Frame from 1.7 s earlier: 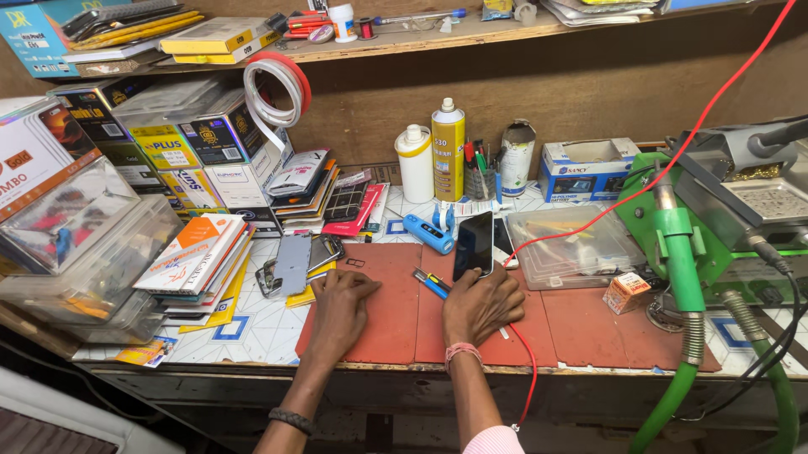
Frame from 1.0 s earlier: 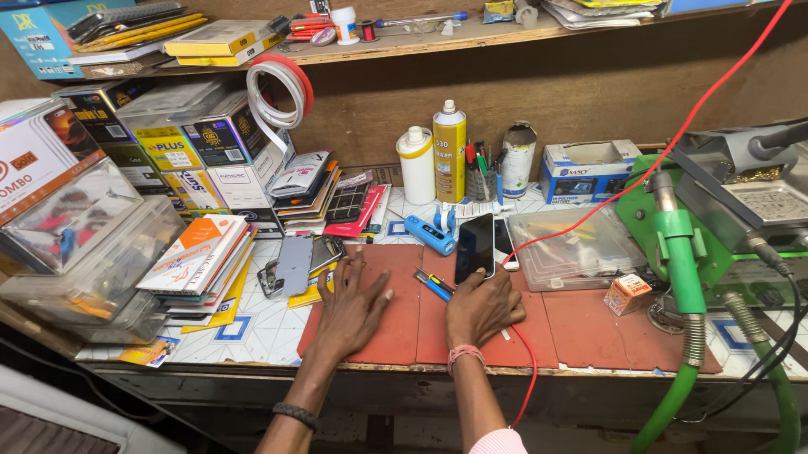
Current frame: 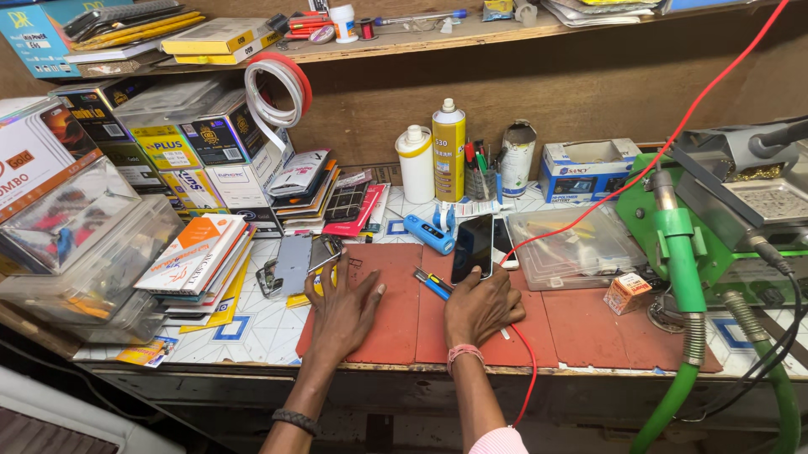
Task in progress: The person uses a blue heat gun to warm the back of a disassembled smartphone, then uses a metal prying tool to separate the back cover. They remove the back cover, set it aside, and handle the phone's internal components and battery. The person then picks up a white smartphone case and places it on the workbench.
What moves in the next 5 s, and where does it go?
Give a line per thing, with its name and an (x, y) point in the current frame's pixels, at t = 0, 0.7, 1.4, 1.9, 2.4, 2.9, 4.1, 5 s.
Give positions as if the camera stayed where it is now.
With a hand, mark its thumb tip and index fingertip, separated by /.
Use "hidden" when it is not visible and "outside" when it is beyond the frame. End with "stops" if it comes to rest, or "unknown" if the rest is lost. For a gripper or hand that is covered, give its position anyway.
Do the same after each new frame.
light blue smartphone with black screen: (472, 248) (479, 246) (481, 244) (457, 244) (408, 272) (407, 274) (403, 273) (418, 282)
left hand: (381, 290)/(376, 271) (378, 286)/(358, 263) (385, 289)/(368, 262) (384, 288)/(362, 262) (383, 286)/(356, 254) (392, 290)/(355, 242) (371, 295)/(363, 286) (400, 294)/(404, 273)
right hand: (475, 268)/(494, 270) (488, 268)/(500, 269) (492, 267)/(505, 263) (484, 261)/(492, 255) (443, 267)/(443, 267) (443, 263)/(440, 257) (435, 265)/(443, 244) (442, 273)/(449, 246)

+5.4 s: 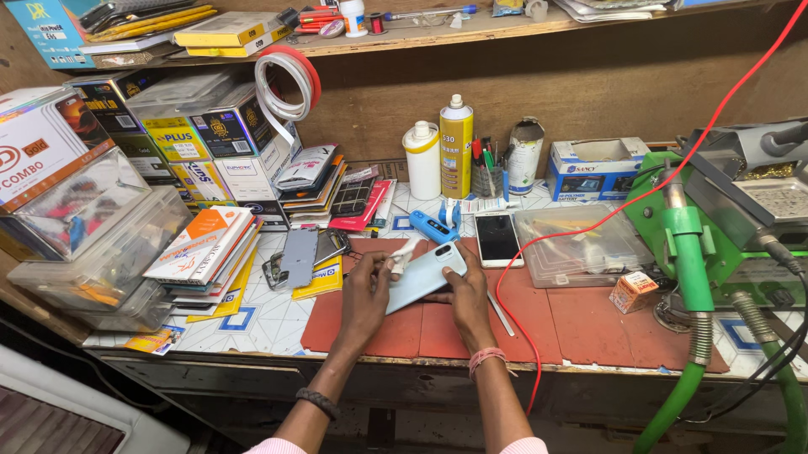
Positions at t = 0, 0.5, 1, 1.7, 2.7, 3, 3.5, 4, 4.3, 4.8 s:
light blue smartphone with black screen: (423, 277) (416, 278) (407, 284) (427, 271) (405, 261) (404, 264) (405, 268) stops
crumpled white paper scrap: (401, 256) (513, 273) (549, 318) stops
left hand: (392, 262)/(390, 258) (494, 291)/(491, 281) (477, 283)/(468, 256) (424, 290)/(424, 261) (377, 259)/(397, 243) (365, 262)/(374, 234) (363, 261)/(380, 240) (372, 259)/(383, 244) (371, 261)/(385, 255) (373, 260)/(388, 264)
right hand: (448, 267)/(453, 242) (467, 276)/(455, 260) (468, 265)/(454, 250) (461, 258)/(453, 238) (394, 284)/(413, 243) (395, 288)/(411, 252) (387, 296)/(420, 246) (394, 298)/(424, 249) stops

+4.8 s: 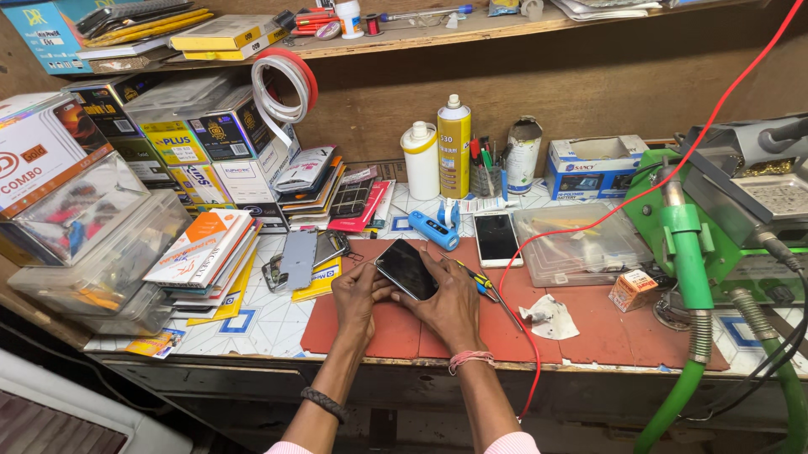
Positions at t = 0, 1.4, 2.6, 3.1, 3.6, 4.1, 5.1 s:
light blue smartphone with black screen: (408, 270) (403, 281) (401, 288) (401, 288) (399, 289) (398, 291) (393, 295)
left hand: (372, 260)/(388, 264) (372, 269)/(380, 259) (374, 282)/(383, 261) (372, 280)/(382, 261) (370, 273)/(382, 260) (369, 269)/(381, 263) (379, 273)/(388, 275)
right hand: (396, 299)/(424, 251) (418, 306)/(408, 255) (419, 316)/(400, 262) (420, 319)/(401, 263) (419, 321)/(399, 265) (417, 321)/(396, 265) (417, 316)/(389, 264)

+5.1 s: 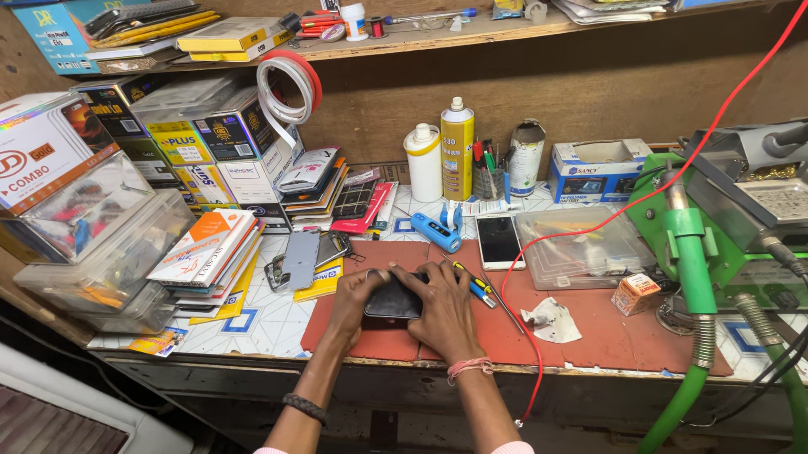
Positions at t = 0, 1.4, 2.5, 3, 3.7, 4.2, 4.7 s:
light blue smartphone with black screen: (395, 296) (433, 269) stops
left hand: (382, 274)/(391, 277) (390, 287)/(405, 263) (401, 298)/(409, 267) (408, 306)/(415, 259) (408, 306)/(413, 261) (405, 306)/(411, 266) (408, 307)/(410, 268)
right hand: (419, 317)/(392, 266) (421, 254)/(473, 240) (424, 250)/(466, 239) (427, 251)/(485, 232) (430, 249)/(472, 236) stops

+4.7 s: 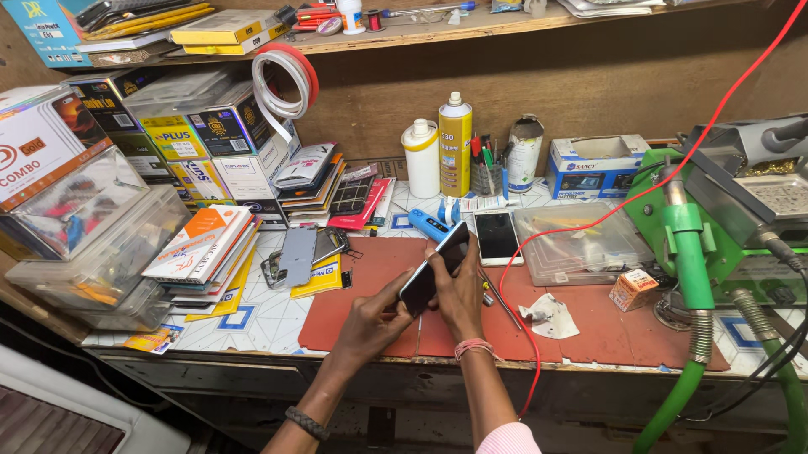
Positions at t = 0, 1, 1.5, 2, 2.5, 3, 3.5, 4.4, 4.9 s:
light blue smartphone with black screen: (434, 269) (436, 270) (436, 270) (435, 270) (431, 271) (434, 271) (405, 266) (396, 268) (398, 271)
left hand: (406, 305)/(408, 265) (404, 298)/(412, 278) (403, 303)/(411, 277) (403, 297)/(409, 278) (402, 296)/(408, 280) (403, 294)/(413, 266) (379, 276)/(384, 253) (350, 264)/(383, 269) (354, 262)/(381, 276)
right hand: (427, 251)/(469, 228) (429, 255)/(471, 223) (425, 252)/(468, 227) (423, 253)/(467, 224) (417, 259)/(461, 226) (425, 251)/(466, 228) (424, 263)/(445, 237) (397, 295)/(419, 250) (398, 300)/(415, 258)

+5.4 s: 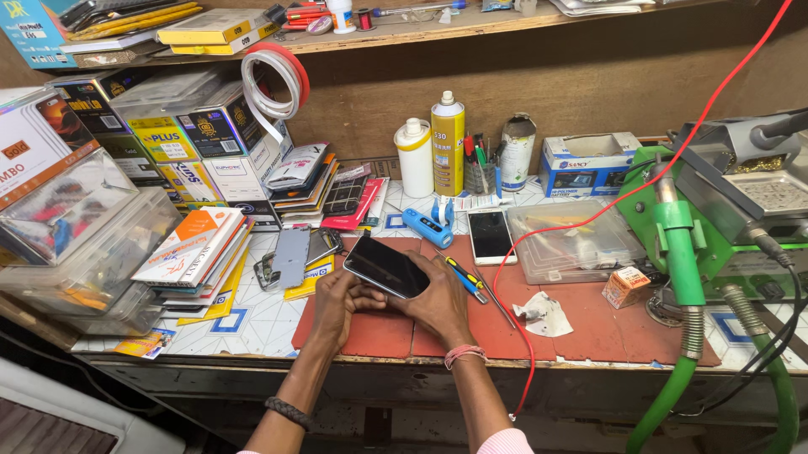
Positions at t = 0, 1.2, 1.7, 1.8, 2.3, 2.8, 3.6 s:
light blue smartphone with black screen: (386, 267) (385, 264) (381, 265) (382, 266) (380, 271) (393, 253) (403, 265)
left hand: (357, 266)/(374, 273) (356, 266)/(369, 278) (359, 264)/(370, 279) (357, 263)/(369, 277) (341, 260)/(359, 265) (371, 275)/(367, 243) (366, 293)/(379, 255)
right hand: (388, 297)/(405, 254) (384, 298)/(409, 255) (373, 301)/(405, 256) (374, 296)/(409, 251) (402, 299)/(405, 251) (444, 254)/(444, 247) (387, 288)/(452, 233)

